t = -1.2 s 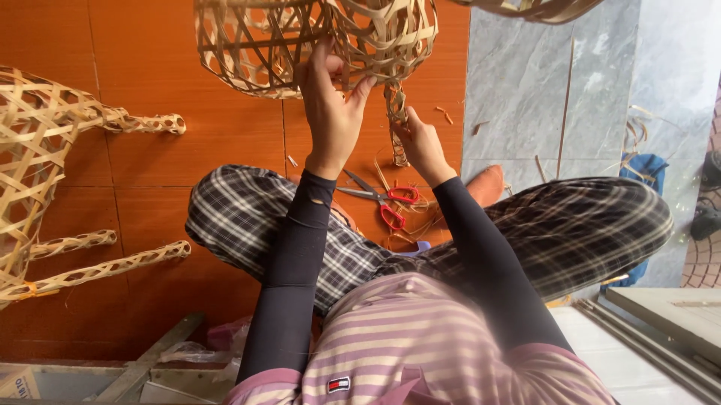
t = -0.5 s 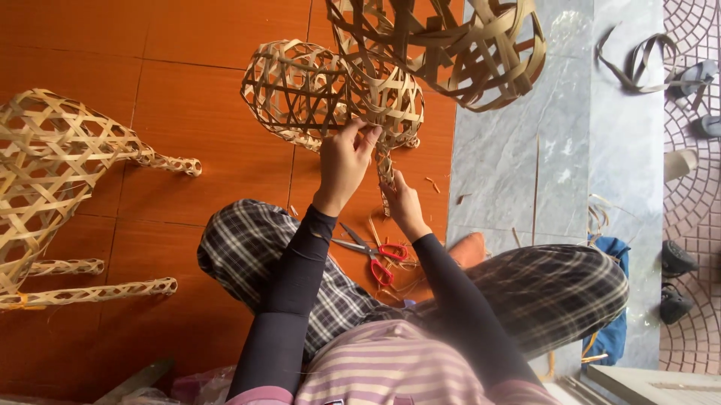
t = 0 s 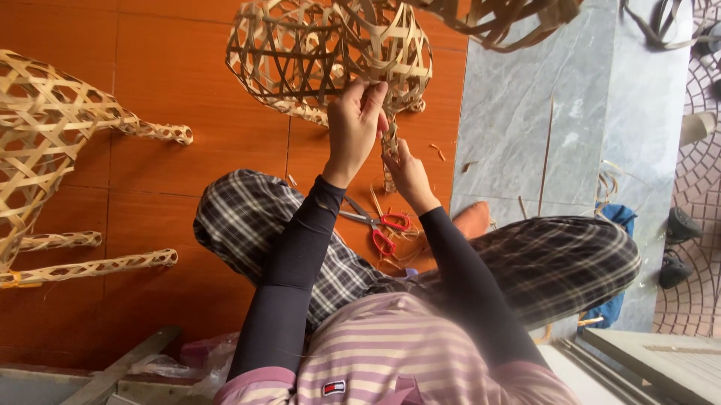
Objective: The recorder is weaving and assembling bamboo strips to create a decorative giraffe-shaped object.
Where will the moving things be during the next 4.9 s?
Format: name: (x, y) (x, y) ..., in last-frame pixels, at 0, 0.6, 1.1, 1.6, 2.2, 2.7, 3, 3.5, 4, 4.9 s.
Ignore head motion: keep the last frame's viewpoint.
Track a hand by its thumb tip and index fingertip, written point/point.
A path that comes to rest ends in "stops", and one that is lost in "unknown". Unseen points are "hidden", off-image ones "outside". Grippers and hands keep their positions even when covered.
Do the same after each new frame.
woven bamboo giraffe with neck and head: (358, 47) (363, 42) (362, 48) (356, 51) (375, 45) (370, 47) (371, 47) (368, 42) (372, 47) (375, 43)
thin bamboo tying strip: hidden hidden hidden hidden hidden hidden (421, 146) (429, 247) (414, 199) (399, 146)
left hand: (383, 85)/(389, 93) (385, 81)/(370, 88) (387, 81)/(395, 100) (383, 78)/(396, 72) (395, 90)/(403, 99) (393, 93)/(400, 103) (392, 93)/(400, 105) (386, 99)/(392, 112) (379, 98)/(395, 107) (386, 103)/(395, 117)
right hand: (384, 154)/(393, 143) (390, 150)/(395, 139) (389, 147)/(396, 134) (417, 140)/(423, 124) (426, 97)/(413, 88) (433, 115)/(420, 94) (431, 142)/(418, 150) (412, 347)/(396, 329) (487, 385)/(458, 377) (412, 139)/(421, 149)

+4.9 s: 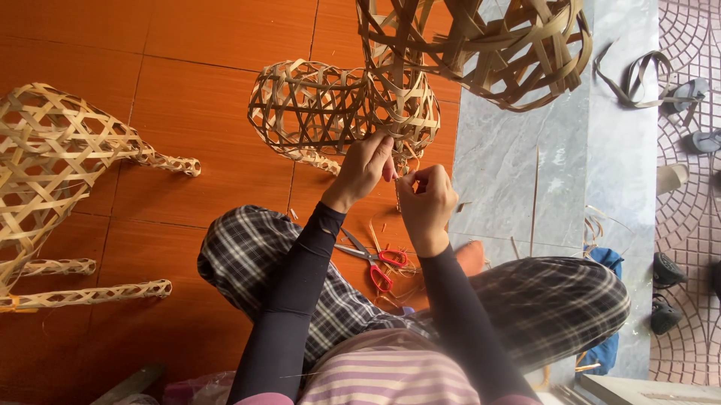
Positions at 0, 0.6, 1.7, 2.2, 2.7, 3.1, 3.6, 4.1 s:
woven bamboo giraffe with neck and head: (381, 85) (391, 87) (390, 99) (388, 96) stops
thin bamboo tying strip: (400, 178) (397, 161) (402, 150) (397, 150) (392, 144) (392, 144) (399, 141) (401, 140)
left hand: (390, 138)/(397, 151) (393, 138)/(403, 141) (391, 153)/(406, 146) (391, 149)/(398, 142) (382, 141)/(380, 139) (385, 141)/(383, 140) (392, 142)/(389, 139) (393, 140)/(396, 144)
right hand: (413, 171)/(421, 181) (389, 163)/(399, 171) (406, 150)/(396, 146) (411, 146)/(402, 154) (408, 142)/(396, 143) (406, 143)/(397, 147) (399, 142)/(396, 150) (401, 140)/(397, 148)

